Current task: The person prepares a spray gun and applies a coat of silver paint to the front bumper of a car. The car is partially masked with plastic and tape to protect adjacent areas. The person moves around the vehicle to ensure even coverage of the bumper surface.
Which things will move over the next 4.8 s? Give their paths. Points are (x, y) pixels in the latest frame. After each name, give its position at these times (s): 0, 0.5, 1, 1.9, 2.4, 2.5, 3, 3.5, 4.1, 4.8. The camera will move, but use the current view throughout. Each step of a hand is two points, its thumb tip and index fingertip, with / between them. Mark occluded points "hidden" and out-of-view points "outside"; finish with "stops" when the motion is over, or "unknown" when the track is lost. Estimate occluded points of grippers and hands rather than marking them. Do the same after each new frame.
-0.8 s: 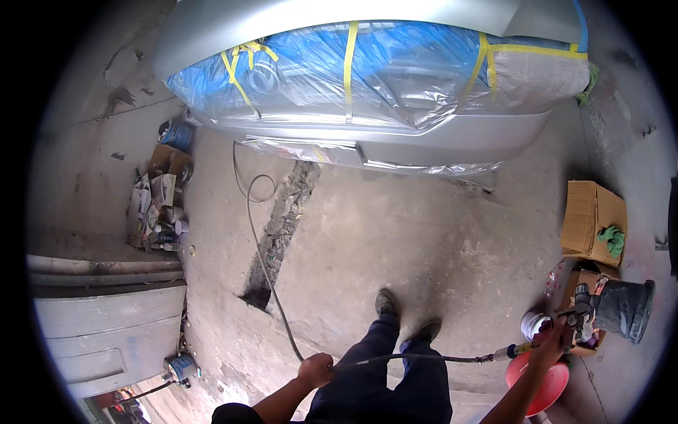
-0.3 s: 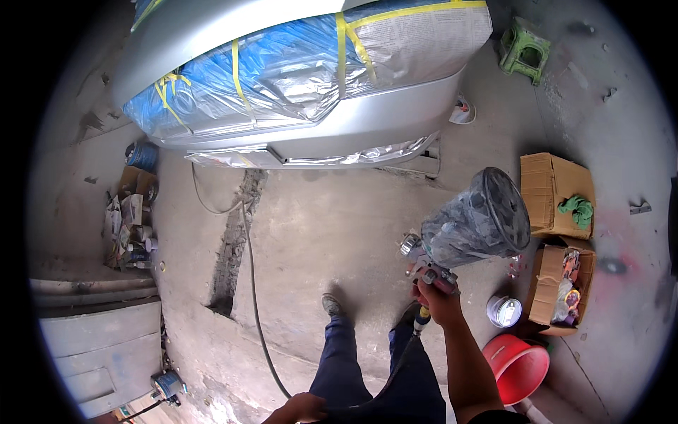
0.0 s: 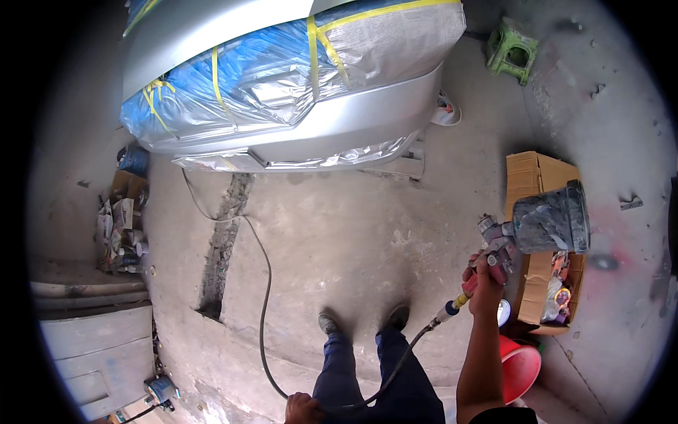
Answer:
paint spray gun with gray cup: (517, 231) (408, 268) (477, 249) (368, 234) (442, 289) (432, 290) (450, 264) (434, 247) (478, 238) (500, 219)
black air hose: (266, 299) (270, 294) (287, 293) (276, 285) (270, 279) (268, 277) (262, 262) (284, 274) (326, 273) (324, 284)
left hand: (321, 411)/(313, 406) (328, 407)/(317, 405) (337, 399)/(331, 398) (327, 379)/(322, 379) (320, 388)/(315, 385) (317, 388)/(313, 384) (307, 388)/(305, 383) (330, 381)/(326, 378) (378, 377)/(375, 374) (378, 380)/(374, 376)
right hand: (480, 260)/(476, 257) (391, 284)/(394, 283) (442, 259)/(439, 261) (342, 246)/(345, 244) (400, 284)/(408, 278) (394, 289)/(403, 281) (398, 278)/(400, 273) (415, 280)/(414, 274) (466, 256)/(466, 258) (482, 241)/(477, 238)

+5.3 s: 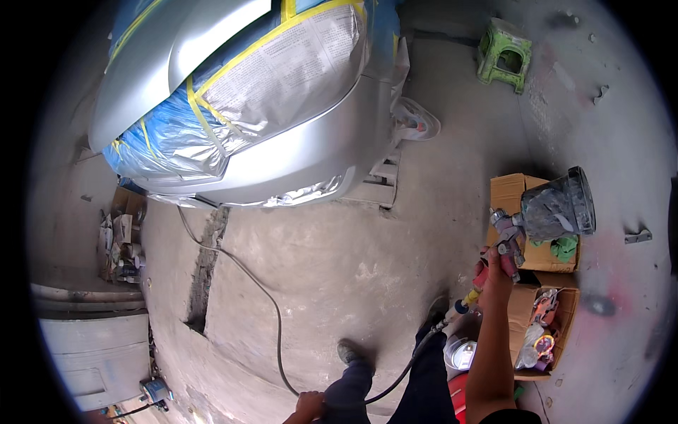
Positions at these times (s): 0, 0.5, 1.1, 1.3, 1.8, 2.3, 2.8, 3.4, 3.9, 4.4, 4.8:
paint spray gun with gray cup: (525, 222) (525, 184) (506, 149) (516, 134) (480, 192) (492, 153) (491, 162) (472, 186) (413, 250) (394, 239) (399, 254)
black air hose: (278, 310) (285, 312) (289, 309) (292, 312) (295, 312) (299, 315) (305, 320) (300, 327) (297, 336) (299, 335) (287, 337)
left hand: (327, 407)/(325, 401) (363, 399)/(360, 394) (367, 396)/(361, 394) (370, 391)/(364, 391) (366, 390)/(362, 389) (367, 389)/(363, 389) (374, 389)/(368, 391) (372, 396)/(367, 398) (361, 404)/(355, 406) (368, 388)/(361, 393) (369, 386)/(365, 387)
right hand: (489, 252)/(482, 256) (501, 222)/(496, 222) (500, 183)/(489, 188) (505, 160)/(502, 169) (480, 214)/(477, 219) (477, 181)/(476, 187) (474, 187)/(472, 192) (456, 211)/(455, 215) (404, 266)/(405, 269) (381, 259)/(380, 260) (383, 272)/(390, 264)

